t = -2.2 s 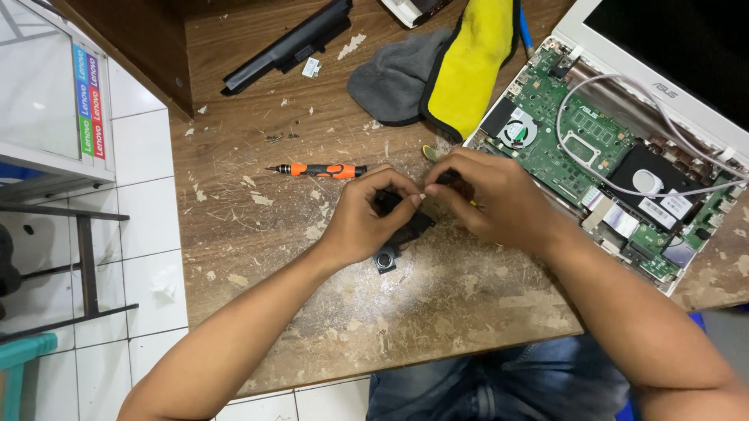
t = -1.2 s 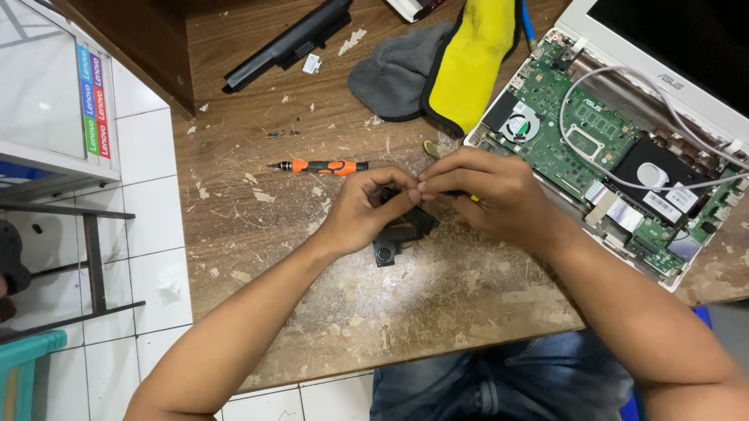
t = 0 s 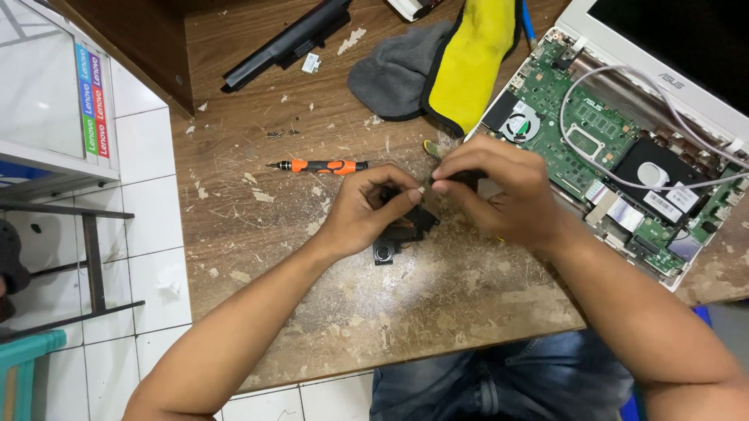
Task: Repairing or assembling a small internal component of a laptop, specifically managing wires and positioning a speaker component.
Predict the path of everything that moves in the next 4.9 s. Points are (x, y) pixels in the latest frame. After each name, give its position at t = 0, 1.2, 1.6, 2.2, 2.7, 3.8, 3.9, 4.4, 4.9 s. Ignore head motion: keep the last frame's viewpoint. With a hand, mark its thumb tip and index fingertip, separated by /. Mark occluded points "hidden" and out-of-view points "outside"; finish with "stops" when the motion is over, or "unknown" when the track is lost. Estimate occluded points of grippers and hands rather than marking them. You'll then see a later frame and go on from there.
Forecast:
right hand: (433, 180)/(431, 180) (427, 180)/(422, 179) (426, 185)/(420, 183) (428, 181)/(422, 179) (420, 200)/(414, 198) (427, 180)/(423, 179) (428, 181)/(422, 179) (423, 182)/(418, 183) (429, 189)/(425, 192)

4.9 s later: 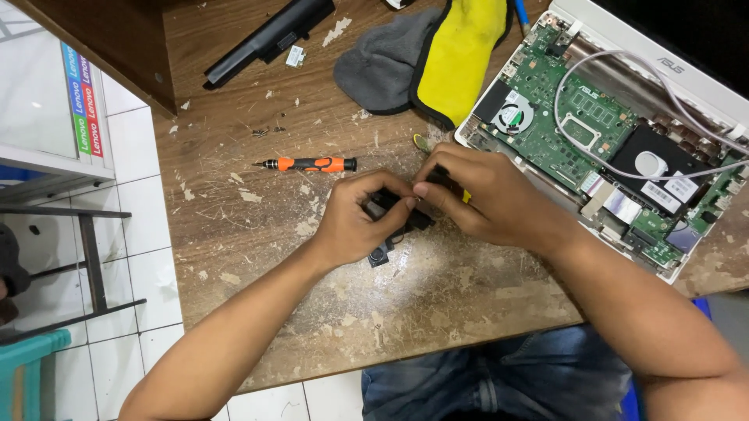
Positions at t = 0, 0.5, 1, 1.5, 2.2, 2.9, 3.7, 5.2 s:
black laptop speaker with wires: (394, 221) (390, 226) (388, 224) (389, 223) (388, 222) (387, 221) (387, 223) (380, 226)
left hand: (415, 200)/(416, 198) (413, 201)/(412, 199) (408, 193)/(410, 191) (408, 195)/(409, 191) (406, 188)/(409, 185) (399, 179)/(402, 180) (403, 182)/(406, 185) (400, 183)/(403, 187)
right hand: (417, 187)/(414, 190) (416, 187)/(410, 191) (415, 182)/(409, 181) (410, 192)/(404, 191) (412, 185)/(403, 184) (416, 187)/(405, 186) (411, 179)/(400, 177) (416, 174)/(405, 175)

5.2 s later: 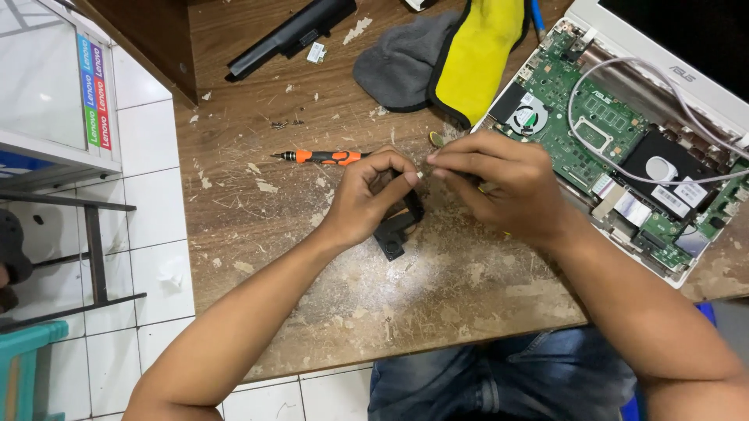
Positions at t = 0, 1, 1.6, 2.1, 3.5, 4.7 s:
right hand: (436, 168)/(426, 168) (433, 179)/(426, 181) (431, 189)/(419, 194) (427, 186)/(420, 190) (434, 176)/(423, 174) (436, 167)/(430, 165)

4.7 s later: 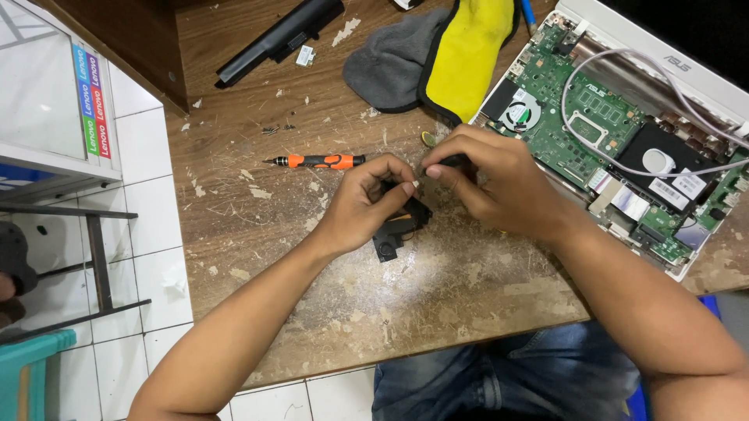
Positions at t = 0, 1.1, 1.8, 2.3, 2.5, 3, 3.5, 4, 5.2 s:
left hand: (411, 184)/(416, 179) (403, 195)/(411, 193) (409, 196)/(416, 192) (423, 202)/(421, 197) (423, 202)/(417, 197) (423, 197)/(421, 193) (421, 193)/(420, 187) (419, 186)/(421, 183) (415, 180)/(419, 179)
right hand: (426, 169)/(420, 166) (424, 180)/(418, 178) (423, 183)/(417, 173) (427, 179)/(421, 176) (422, 186)/(419, 190) (428, 176)/(430, 182) (424, 174)/(415, 172) (422, 183)/(411, 179) (422, 187)/(407, 182)

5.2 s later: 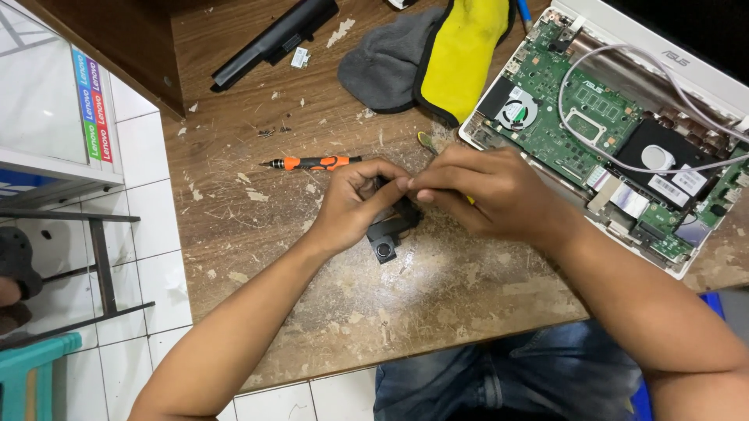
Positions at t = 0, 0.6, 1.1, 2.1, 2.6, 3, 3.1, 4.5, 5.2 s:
right hand: (417, 188)/(402, 184) (423, 171)/(420, 175) (427, 167)/(423, 167) (422, 176)/(415, 177) (419, 179)/(410, 178) (420, 174)/(415, 175) (421, 175)/(416, 176) (422, 174)/(417, 175) (418, 176)/(409, 177)

